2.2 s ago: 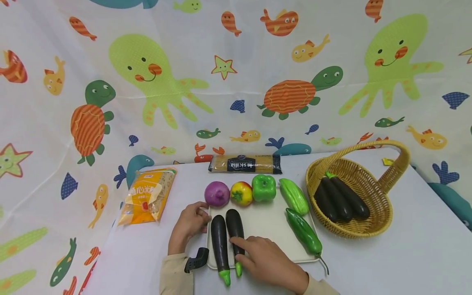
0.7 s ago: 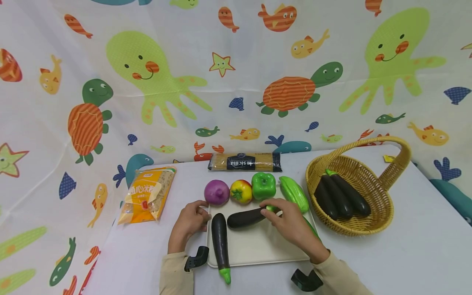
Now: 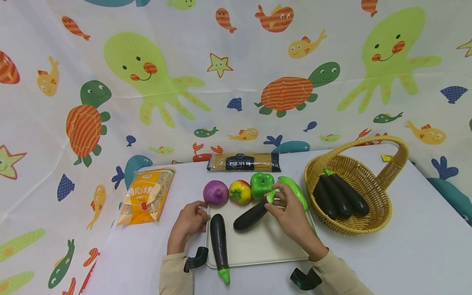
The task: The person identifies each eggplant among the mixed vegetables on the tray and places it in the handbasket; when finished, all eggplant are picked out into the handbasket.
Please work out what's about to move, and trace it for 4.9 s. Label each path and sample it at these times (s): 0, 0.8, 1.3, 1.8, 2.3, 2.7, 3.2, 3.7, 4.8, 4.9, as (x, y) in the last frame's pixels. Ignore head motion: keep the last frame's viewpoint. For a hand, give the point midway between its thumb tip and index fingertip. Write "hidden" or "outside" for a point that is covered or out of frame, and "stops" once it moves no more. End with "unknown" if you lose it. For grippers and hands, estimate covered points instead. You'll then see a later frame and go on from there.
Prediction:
dark purple eggplant: (253, 215) (265, 223) (342, 230) (357, 193) (347, 191) stops
right hand: (264, 197) (272, 192) (331, 190) (340, 162) (332, 167) (330, 167) (328, 167) (329, 168) (334, 187) (331, 195)

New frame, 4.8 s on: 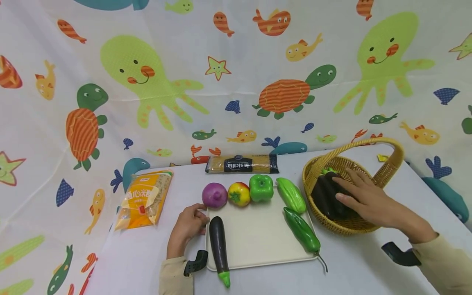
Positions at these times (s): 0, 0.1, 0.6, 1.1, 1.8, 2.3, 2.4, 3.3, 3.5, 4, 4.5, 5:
dark purple eggplant: (218, 245) (218, 245) (218, 245) (218, 245) (216, 245) (230, 233) (231, 229) (234, 214) (234, 215) (235, 223) (238, 228) (241, 234)
right hand: (331, 188) (329, 196) (241, 239) (209, 261) (207, 268) (232, 244) (237, 237) (245, 204) stops

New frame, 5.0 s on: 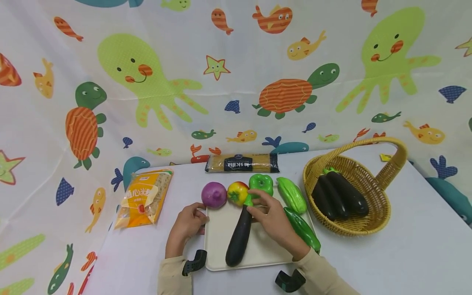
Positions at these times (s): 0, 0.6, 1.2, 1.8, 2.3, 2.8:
dark purple eggplant: (240, 234) (314, 250) (341, 196) (333, 196) stops
right hand: (243, 201) (302, 201) (332, 163) (318, 169) (318, 172) (314, 173)

